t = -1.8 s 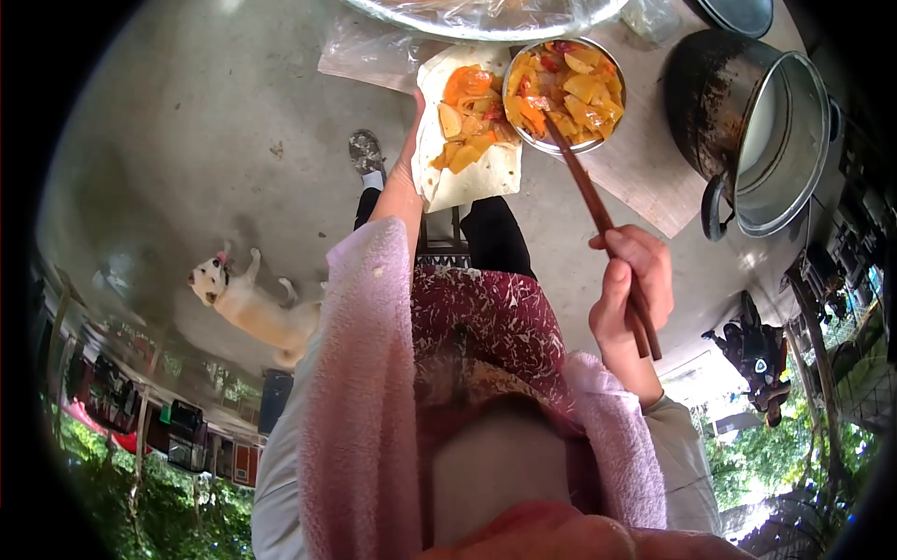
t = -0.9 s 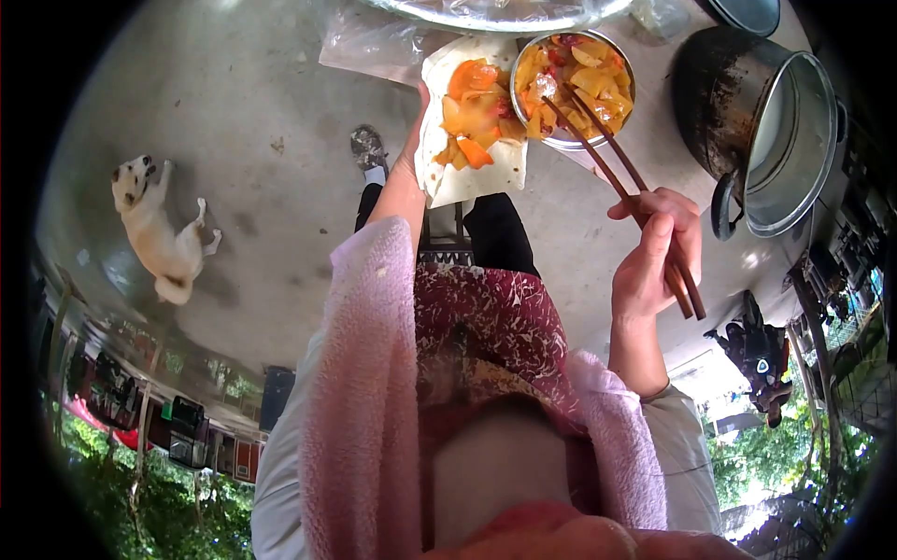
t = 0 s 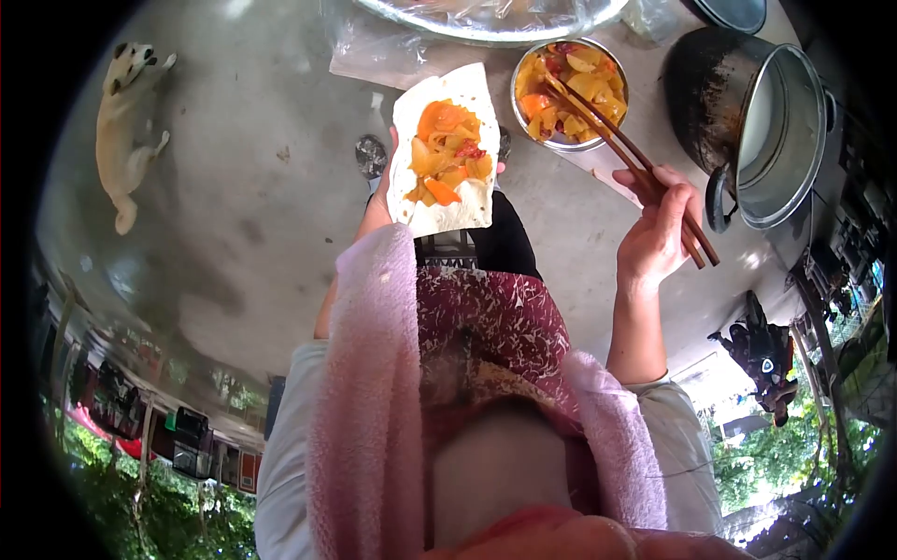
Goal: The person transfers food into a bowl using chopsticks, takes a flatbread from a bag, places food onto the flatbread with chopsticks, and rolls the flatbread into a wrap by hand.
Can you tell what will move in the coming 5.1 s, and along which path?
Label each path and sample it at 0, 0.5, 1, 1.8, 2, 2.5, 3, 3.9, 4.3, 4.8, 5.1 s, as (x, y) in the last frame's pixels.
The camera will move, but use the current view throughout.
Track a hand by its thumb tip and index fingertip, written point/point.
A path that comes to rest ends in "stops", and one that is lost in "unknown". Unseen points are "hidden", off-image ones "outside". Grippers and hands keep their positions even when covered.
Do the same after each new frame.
flatbread with vegetable filling: (444, 151) (446, 169) (612, 203) hidden hidden outside outside hidden hidden hidden hidden
pair of brown wooden chopsticks: (634, 162) (663, 198) outside outside outside hidden outside outside outside outside outside
left hand: (389, 124)/(469, 122) (412, 121)/(484, 120) (602, 91)/(693, 135) unknown
right hand: (686, 190)/(657, 173) (730, 242)/(710, 236) (817, 501)/(785, 535) outside outside unknown

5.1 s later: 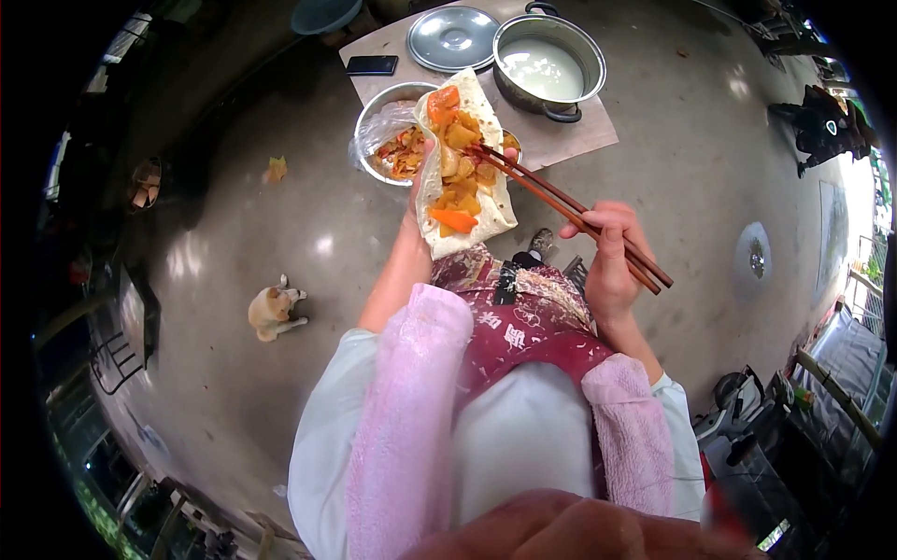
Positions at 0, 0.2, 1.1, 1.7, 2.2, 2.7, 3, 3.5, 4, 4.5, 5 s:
flatbread with vegetable filling: (462, 168) (461, 166) (407, 183) (439, 172) (524, 215) (653, 445) outside outside hidden hidden hidden
pair of brown wooden chopsticks: (573, 213) (566, 211) (498, 149) (503, 177) (503, 177) hidden hidden hidden hidden hidden hidden
left hand: (426, 137)/(487, 127) (423, 137)/(485, 126) (366, 181)/(403, 147) (399, 153)/(443, 131) (494, 158)/(586, 159) (742, 334)/(802, 362) unknown
right hand: (607, 224)/(588, 221) (607, 223)/(585, 218) (501, 172)/(496, 160) (740, 248)/(750, 215) unknown

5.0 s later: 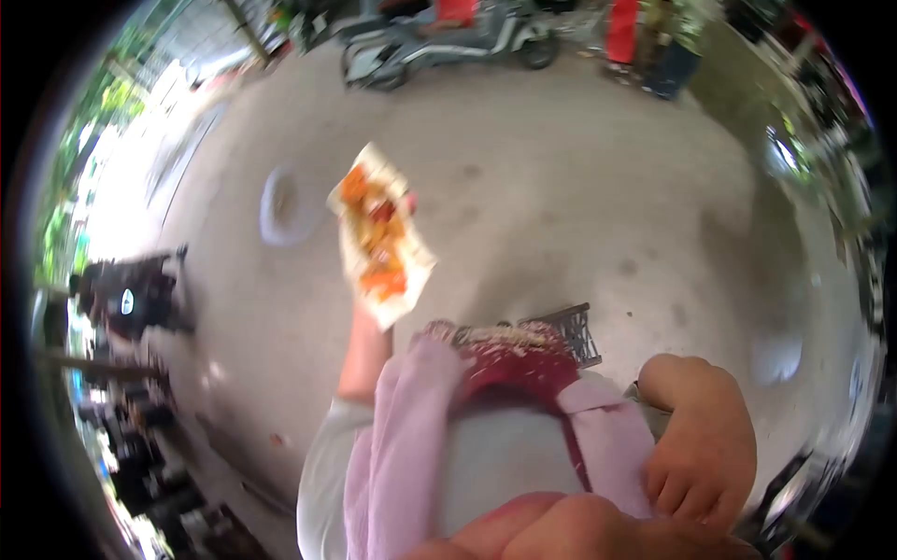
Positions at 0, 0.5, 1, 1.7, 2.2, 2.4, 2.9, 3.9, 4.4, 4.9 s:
flatbread with vegetable filling: (380, 235) (384, 195) (369, 187) (369, 175) (373, 175) (372, 178) (377, 176) (331, 228) (281, 362) (269, 419)
left hand: (349, 223)/(388, 188) (345, 180)/(378, 155) (342, 182)/(379, 158) (357, 175)/(380, 165) (356, 173)/(377, 165) (355, 175)/(374, 155) (375, 172)/(382, 156) (318, 231)/(309, 210) (275, 372)/(253, 351) (271, 421)/(253, 409)
right hand: outside (415, 266)/(406, 250) (396, 224)/(406, 192) (403, 219)/(396, 190) (401, 208)/(411, 194) (402, 205)/(410, 194) (399, 196)/(407, 174) (362, 223)/(349, 209) (304, 343)/(285, 332) (287, 407)/(270, 398)

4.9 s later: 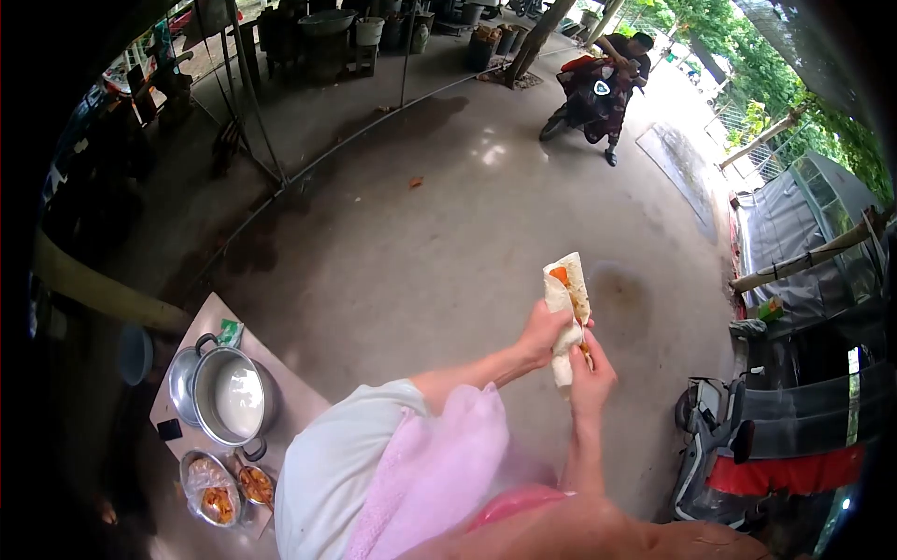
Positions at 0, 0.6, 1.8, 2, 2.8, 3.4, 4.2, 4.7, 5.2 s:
flatbread with vegetable filling: (568, 315) (541, 301) (563, 328) (569, 326) (674, 360) (650, 451) hidden hidden (630, 337)
left hand: (569, 321)/(582, 302) (550, 310)/(553, 297) (575, 337)/(574, 327) (582, 338)/(578, 322) (716, 394)/(705, 360) (728, 422)/(707, 412) (688, 395)/(671, 392) (685, 348)/(670, 369) (676, 355)/(686, 338)
right hand: (576, 348)/(585, 329) (563, 342)/(566, 315) (585, 369)/(591, 343) (594, 366)/(596, 342) (706, 397)/(702, 368) (712, 422)/(716, 407) (673, 380)/(681, 374) (671, 356)/(670, 349) (661, 355)/(667, 332)

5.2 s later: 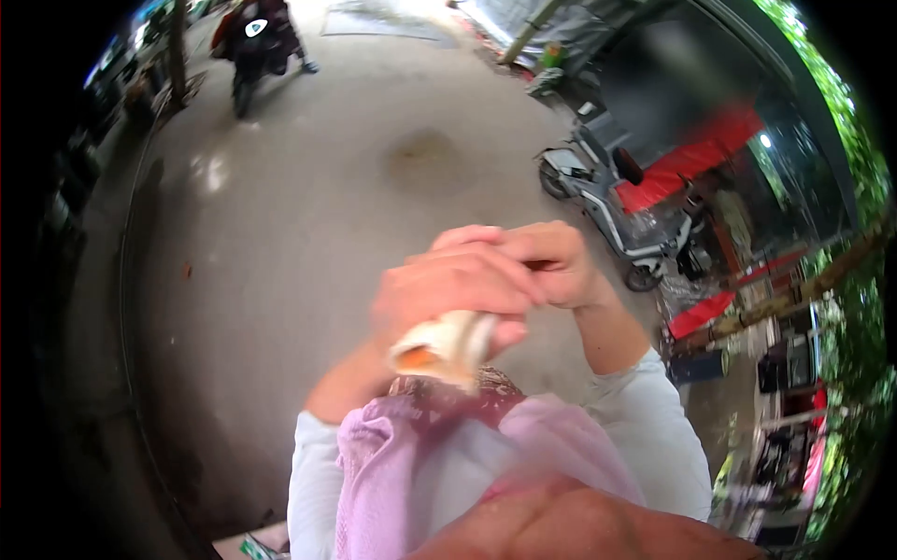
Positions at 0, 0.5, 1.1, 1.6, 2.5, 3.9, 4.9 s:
flatbread with vegetable filling: (448, 344) (514, 308) (552, 339) (495, 462) (375, 531) (497, 467) (443, 528)
left hand: (524, 345)/(518, 302) (572, 338)/(517, 231) (601, 350)/(531, 312) (548, 480)/(475, 461) (391, 535)/(361, 514) (514, 535)/(510, 546) outside
right hand: (502, 288)/(484, 267) (552, 301)/(545, 280) (560, 313)/(549, 309) (515, 423)/(497, 430) (386, 509)/(372, 514) (506, 467)/(499, 460) (454, 526)/(440, 523)

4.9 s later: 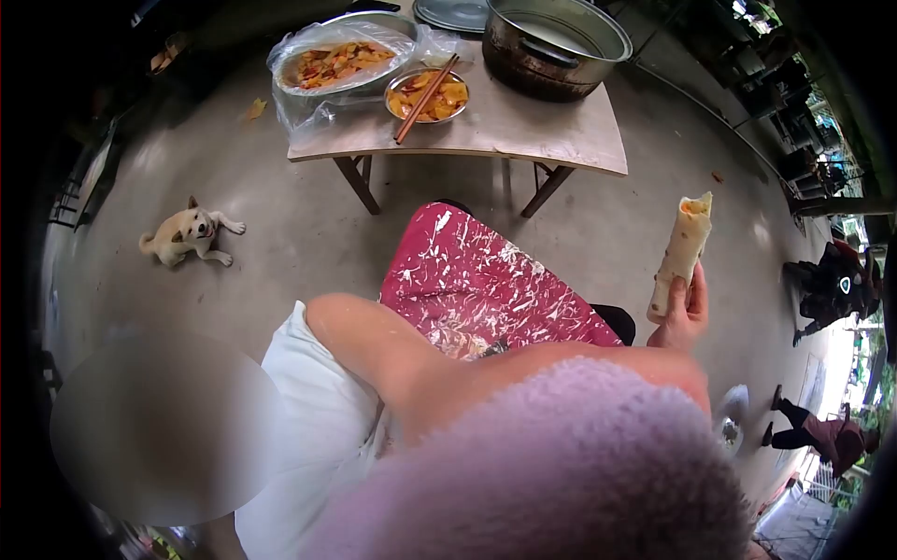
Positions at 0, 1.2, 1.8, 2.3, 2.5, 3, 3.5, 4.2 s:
flatbread with vegetable filling: (681, 258) (661, 234) (669, 254) (669, 276) (665, 283) (662, 297) (659, 292) (627, 253)
left hand: (423, 527)/(608, 491) (587, 468)/(612, 467) (566, 304)/(566, 294) (580, 292)/(581, 289) (580, 290)/(580, 290) (590, 293)/(589, 300) (573, 270)/(579, 270) (560, 259)/(568, 255)
right hand: (682, 277)/(692, 261) (660, 271)/(673, 250) (667, 288)/(679, 269) (666, 314)/(678, 293) (661, 318)/(675, 296) (659, 334)/(674, 310) (656, 331)/(672, 307) (632, 297)/(645, 270)

